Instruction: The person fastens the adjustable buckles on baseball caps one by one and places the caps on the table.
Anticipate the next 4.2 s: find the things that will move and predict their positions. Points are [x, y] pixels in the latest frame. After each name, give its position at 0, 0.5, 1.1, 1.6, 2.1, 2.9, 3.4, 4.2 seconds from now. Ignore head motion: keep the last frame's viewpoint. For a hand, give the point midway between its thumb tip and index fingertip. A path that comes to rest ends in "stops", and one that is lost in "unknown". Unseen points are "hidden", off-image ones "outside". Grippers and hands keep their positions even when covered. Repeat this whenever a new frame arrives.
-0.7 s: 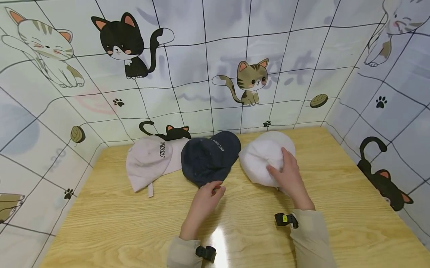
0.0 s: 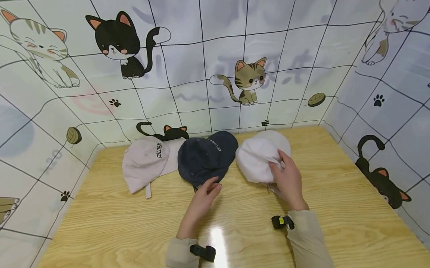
white baseball cap: [261, 157] [259, 158] [259, 159] [253, 160] [240, 160] [231, 161] [224, 162] [216, 162]
left hand: [222, 182] [222, 180] [223, 182] [228, 182] [232, 178] [224, 177] stops
right hand: [277, 156] [276, 161] [276, 161] [275, 158] [269, 159] [258, 161] [252, 162] [247, 157]

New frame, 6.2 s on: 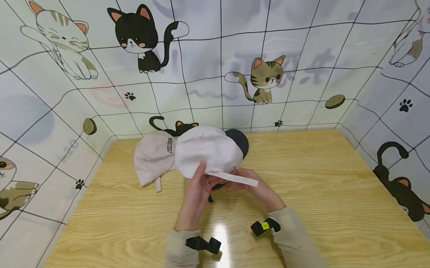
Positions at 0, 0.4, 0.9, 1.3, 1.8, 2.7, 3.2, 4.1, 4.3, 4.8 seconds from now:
white baseball cap: [208, 151] [204, 150] [202, 151] [205, 149] [207, 145] [197, 151] [195, 151] [197, 150] [197, 149] [200, 146]
left hand: [211, 162] [204, 160] [210, 175] [207, 172] [199, 168] [220, 165] [214, 161] [219, 163] [217, 163] [217, 166]

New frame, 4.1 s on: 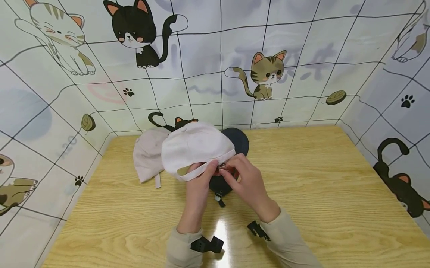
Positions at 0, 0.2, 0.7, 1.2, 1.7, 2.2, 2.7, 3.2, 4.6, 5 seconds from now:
left hand: [218, 160] [216, 160] [217, 163] [217, 167] [220, 166] [226, 165] stops
right hand: [226, 171] [228, 168] [239, 157] [242, 156] [240, 157] [235, 161] [232, 163] [231, 164] stops

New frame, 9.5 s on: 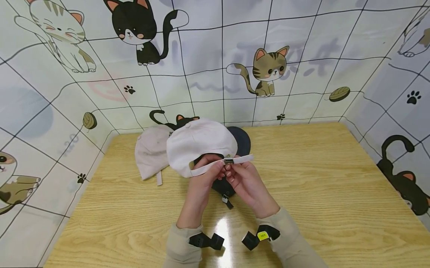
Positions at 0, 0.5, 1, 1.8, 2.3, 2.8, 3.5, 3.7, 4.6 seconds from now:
left hand: [225, 162] [218, 162] [217, 164] [222, 164] [223, 163] [222, 163] [223, 161] [221, 161] [214, 157]

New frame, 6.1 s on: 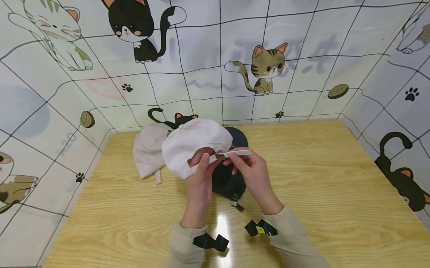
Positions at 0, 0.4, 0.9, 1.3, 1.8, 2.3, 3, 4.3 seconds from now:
left hand: [211, 153] [212, 154] [212, 155] [211, 155] [213, 154] [215, 156] [216, 157] [220, 155]
right hand: [232, 155] [229, 152] [229, 152] [230, 151] [223, 156] [226, 155] stops

